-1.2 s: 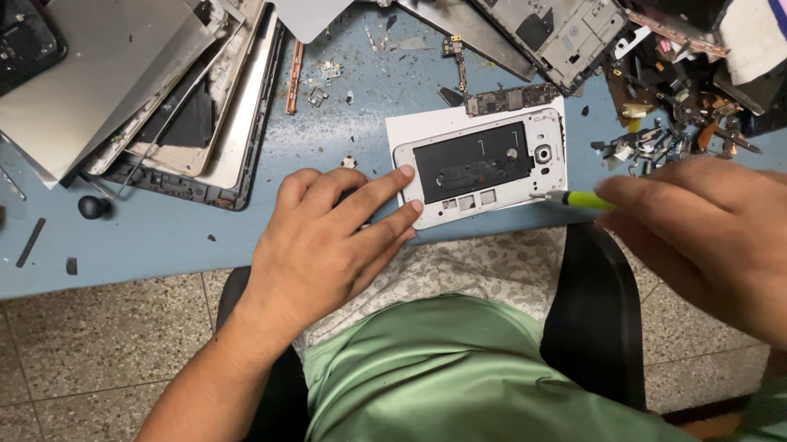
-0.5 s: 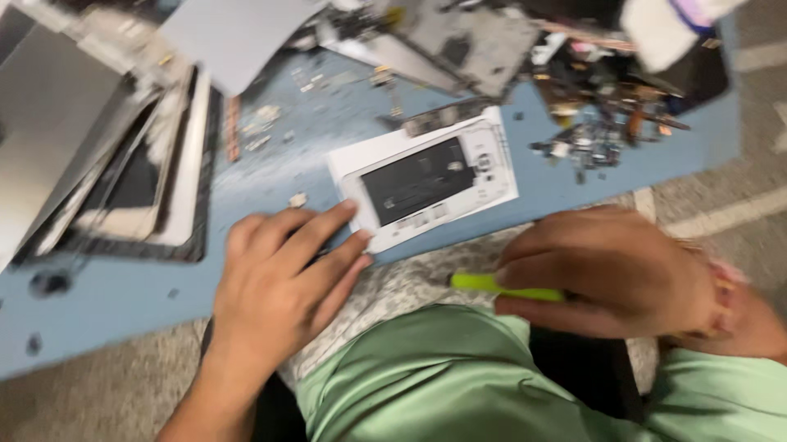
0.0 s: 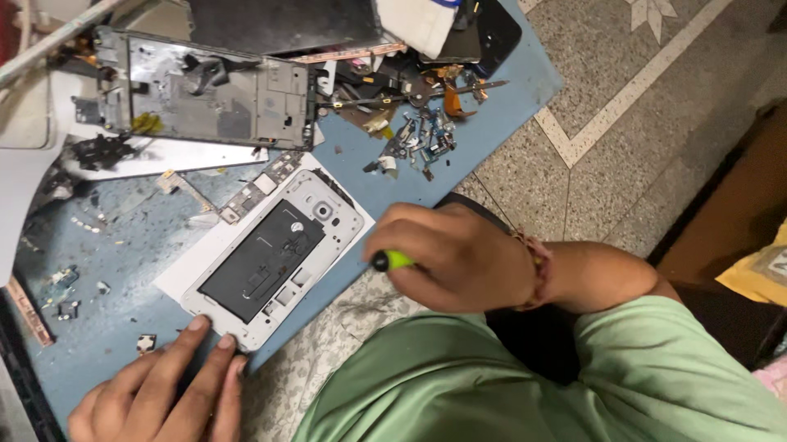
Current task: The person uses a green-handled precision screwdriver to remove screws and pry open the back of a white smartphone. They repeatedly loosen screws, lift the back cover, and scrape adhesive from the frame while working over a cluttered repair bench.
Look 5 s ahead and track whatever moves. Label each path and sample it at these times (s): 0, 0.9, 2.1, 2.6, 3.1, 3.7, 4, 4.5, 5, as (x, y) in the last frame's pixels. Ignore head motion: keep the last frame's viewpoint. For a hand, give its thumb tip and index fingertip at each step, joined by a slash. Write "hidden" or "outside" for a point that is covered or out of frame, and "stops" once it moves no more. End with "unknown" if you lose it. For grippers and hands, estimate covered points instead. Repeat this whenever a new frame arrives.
green-handled precision screwdriver: (398, 259) (411, 233) (377, 260) (352, 213) (192, 274) (328, 133) (362, 123) (368, 121) (374, 145)
left hand: (230, 365)/(222, 343) (281, 352)/(265, 331) (280, 349)/(268, 324) (286, 347)/(271, 324) (223, 359)/(200, 364) (299, 351)/(276, 330) (308, 350)/(283, 324) (304, 350)/(283, 323) (301, 350)/(282, 324)
right hand: (393, 274)/(373, 260) (403, 248)/(373, 230) (399, 245)/(377, 240) (368, 236)/(335, 212) (222, 282)/(166, 272) (316, 145)/(296, 128) (370, 124)/(368, 94) (372, 118)/(371, 92) (380, 146)/(364, 121)

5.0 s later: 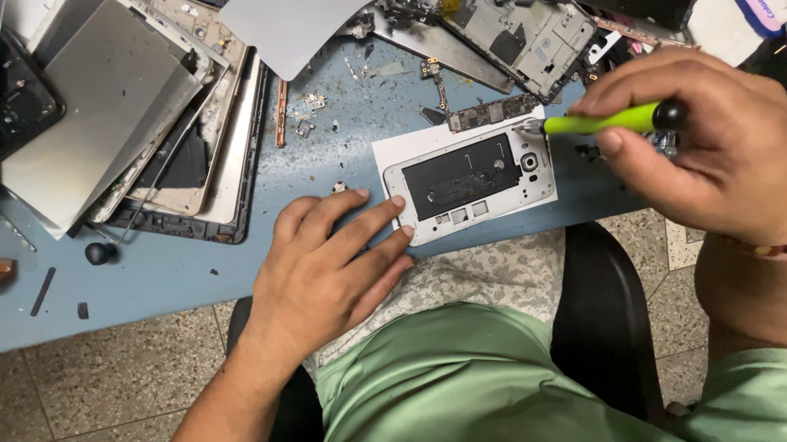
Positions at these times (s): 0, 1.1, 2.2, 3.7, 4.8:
green-handled precision screwdriver: (600, 123) (604, 94) (566, 123) (575, 118) (561, 116)
right hand: (604, 127)/(610, 96) (596, 115)/(599, 80) (585, 143)/(575, 111) (591, 135)/(570, 90) (594, 126)/(579, 102)

